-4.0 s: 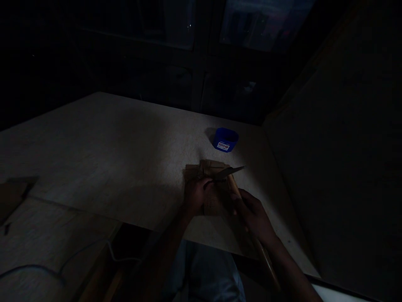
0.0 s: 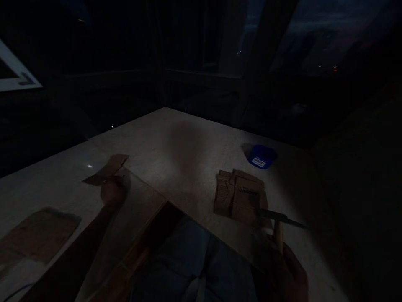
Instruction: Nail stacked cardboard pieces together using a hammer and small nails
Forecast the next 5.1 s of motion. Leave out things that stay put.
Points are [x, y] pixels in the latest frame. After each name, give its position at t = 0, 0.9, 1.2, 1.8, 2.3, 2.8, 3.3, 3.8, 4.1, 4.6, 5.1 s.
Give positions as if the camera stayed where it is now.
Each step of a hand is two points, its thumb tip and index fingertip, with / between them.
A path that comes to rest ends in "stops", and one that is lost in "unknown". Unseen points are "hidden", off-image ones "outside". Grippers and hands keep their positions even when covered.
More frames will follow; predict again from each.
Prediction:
wooden-handled hammer: [279, 245] [267, 209] [266, 210] [264, 211] [264, 211] [265, 210] [264, 205] [258, 207] [260, 208] [269, 205] [269, 210]
right hand: [271, 243]/[265, 239] [262, 203]/[256, 209] [258, 203]/[256, 204] [258, 202]/[256, 202] [257, 202]/[255, 202] [259, 201]/[256, 202] [254, 199]/[248, 198] [250, 203]/[245, 198] [251, 203]/[245, 198] [261, 200]/[256, 200] [263, 203]/[258, 206]

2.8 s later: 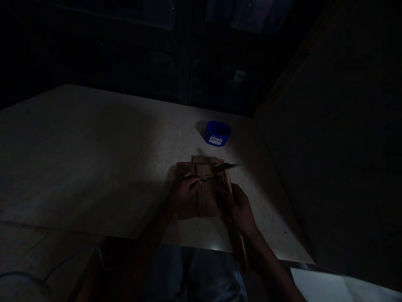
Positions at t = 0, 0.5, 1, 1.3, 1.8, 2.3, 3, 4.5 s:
wooden-handled hammer: [231, 195] [229, 196] [224, 197] [226, 197] [234, 192] [235, 196] [232, 196] [242, 201]
left hand: [200, 181]/[204, 182] [199, 183]/[202, 185] [200, 183]/[204, 185] [200, 183]/[204, 184] [201, 183]/[203, 182] [208, 184]/[208, 173] [209, 180]/[210, 179] [205, 184]/[202, 173]
right hand: [223, 189]/[221, 188] [219, 195]/[213, 192] [216, 197]/[209, 191] [216, 197]/[209, 190] [225, 191]/[220, 189] [228, 192]/[223, 194] [225, 191]/[222, 193] [234, 196]/[231, 198]

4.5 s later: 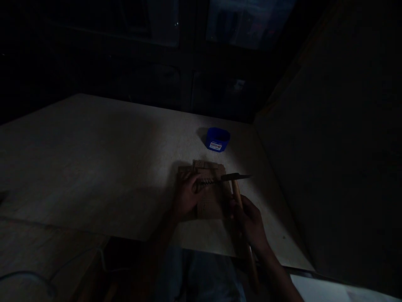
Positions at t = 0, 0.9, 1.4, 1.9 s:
wooden-handled hammer: [239, 204] [252, 220] [264, 252] [263, 247]
stack of cardboard pieces: [203, 191] [204, 189] [225, 184] hidden
left hand: [204, 187]/[202, 177] [185, 197]/[180, 193] [208, 189]/[209, 175] unknown
right hand: [232, 199]/[229, 201] [245, 217]/[242, 212] [264, 258]/[253, 245] [263, 256]/[258, 243]

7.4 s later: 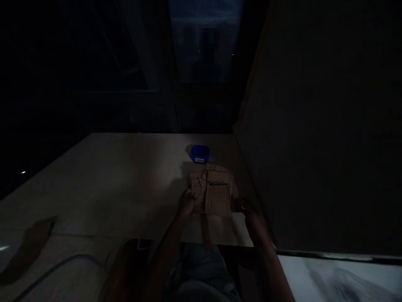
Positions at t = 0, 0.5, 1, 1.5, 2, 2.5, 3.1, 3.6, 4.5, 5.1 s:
stack of cardboard pieces: [214, 190] [129, 215] [118, 218] [122, 218] [125, 218] stops
right hand: [242, 200]/[240, 195] [153, 206]/[159, 203] [135, 203]/[133, 198] [121, 217]/[121, 219] [107, 213]/[105, 216] [78, 236]/[79, 235] [129, 211]/[128, 211] [126, 211]/[123, 214] [88, 233]/[82, 233] [134, 203]/[134, 206]

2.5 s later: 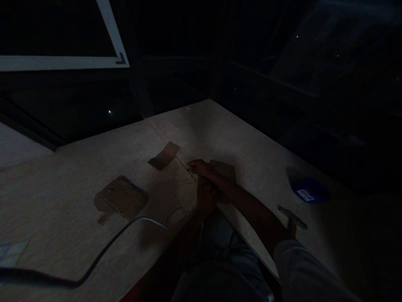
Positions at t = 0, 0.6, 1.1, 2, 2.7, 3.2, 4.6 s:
right hand: [186, 168]/[185, 167] [221, 180]/[218, 178] [221, 179]/[217, 179] [192, 171]/[189, 168] [226, 177]/[223, 178] [227, 176]/[219, 177] [204, 177]/[201, 173]

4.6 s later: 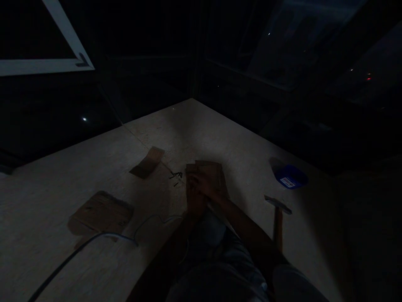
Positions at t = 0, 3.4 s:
right hand: [192, 180]/[188, 175] [213, 173]/[212, 173]

